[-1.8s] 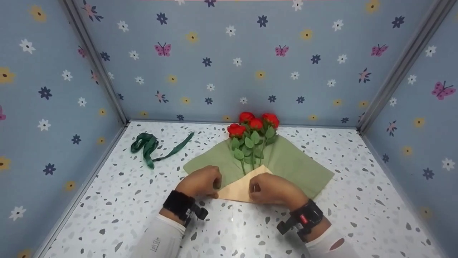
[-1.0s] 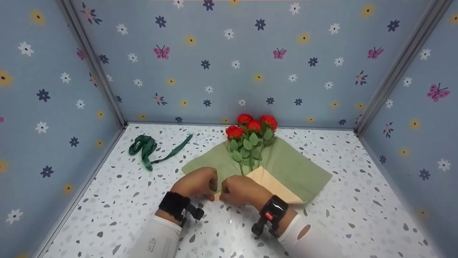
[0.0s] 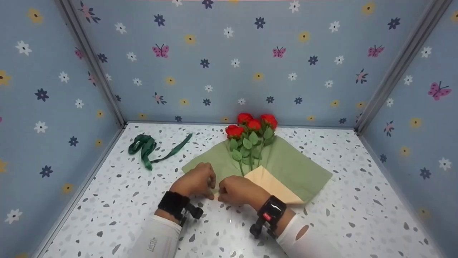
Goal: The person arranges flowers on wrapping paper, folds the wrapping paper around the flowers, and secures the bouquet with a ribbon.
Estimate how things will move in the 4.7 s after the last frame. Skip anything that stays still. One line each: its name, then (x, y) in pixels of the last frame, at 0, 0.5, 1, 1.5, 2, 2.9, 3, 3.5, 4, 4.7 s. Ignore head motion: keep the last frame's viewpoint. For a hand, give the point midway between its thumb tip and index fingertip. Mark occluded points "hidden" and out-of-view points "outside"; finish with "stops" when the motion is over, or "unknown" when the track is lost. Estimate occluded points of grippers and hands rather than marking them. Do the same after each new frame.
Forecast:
left hand: (208, 190) (208, 190) (208, 190) (208, 190) (209, 190) (208, 190) (208, 190) (193, 167) (190, 158) (218, 150)
right hand: (218, 195) (233, 195) (247, 197) (264, 200) (283, 201) (295, 199) (292, 197) (291, 194) stops

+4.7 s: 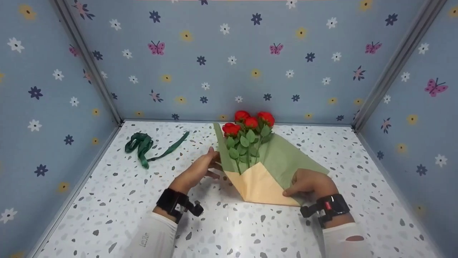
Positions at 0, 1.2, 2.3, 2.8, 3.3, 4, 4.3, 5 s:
left hand: (215, 148) (245, 191) (242, 192) (237, 190) (236, 189) (237, 195) (235, 190) (227, 163)
right hand: (288, 189) (288, 190) (249, 182) (242, 180) stops

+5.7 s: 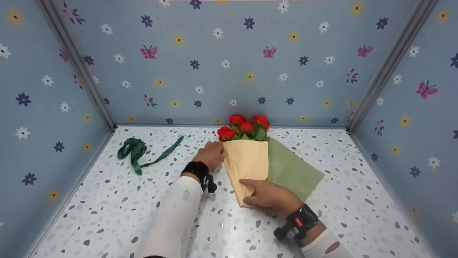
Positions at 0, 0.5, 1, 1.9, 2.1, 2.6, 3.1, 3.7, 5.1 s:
left hand: (218, 151) (221, 158) (227, 180) (236, 183) (238, 184) (240, 190) (242, 195) stops
right hand: (237, 187) (236, 187) (237, 183) (237, 180) (242, 176) (293, 160) (301, 165) (302, 168) (285, 160)

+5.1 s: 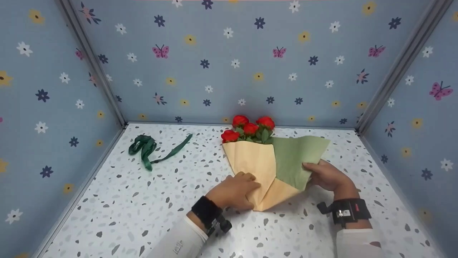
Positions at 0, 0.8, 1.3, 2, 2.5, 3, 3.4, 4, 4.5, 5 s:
green and tan wrapping paper: (263, 170) (254, 167) (249, 163) (243, 163) stops
left hand: (250, 192) (250, 188) (237, 182) (209, 173) (238, 180) (242, 185) stops
right hand: (293, 159) (259, 179) (255, 188) (247, 186) (245, 187) (251, 175) (253, 166) (255, 147) (256, 143) (255, 157)

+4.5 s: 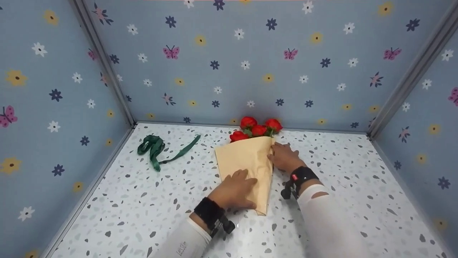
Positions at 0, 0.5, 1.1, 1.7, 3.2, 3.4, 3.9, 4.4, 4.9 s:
green and tan wrapping paper: (250, 168) (250, 167) (250, 168) (250, 167) (284, 167) (300, 168) (335, 167) (340, 166) (343, 169)
bunch of red roses: (256, 130) (256, 130) (256, 130) (257, 131) (292, 132) (309, 132) (335, 133) stops
left hand: (251, 189) (251, 189) (251, 189) (249, 186) (234, 177) (234, 179) (235, 178) (218, 164) (173, 161)
right hand: (264, 146) (264, 160) (262, 182) (261, 190) (273, 189) (290, 186) (325, 179) (325, 175) (317, 166)

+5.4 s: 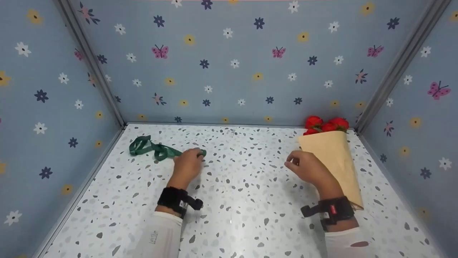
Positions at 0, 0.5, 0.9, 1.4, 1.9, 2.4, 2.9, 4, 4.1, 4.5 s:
dark green ribbon: (159, 150) (175, 160) (177, 161) (192, 166) (201, 174) (234, 167) (225, 166) (221, 176) (222, 177) (217, 177)
left hand: (199, 151) (242, 166) (245, 170) (223, 166) (238, 171) (224, 165) (174, 160) (158, 157) (156, 158) (137, 154)
right hand: (280, 162) (250, 166) (254, 161) (286, 152) (244, 167) (258, 164) (276, 165) (284, 176) stops

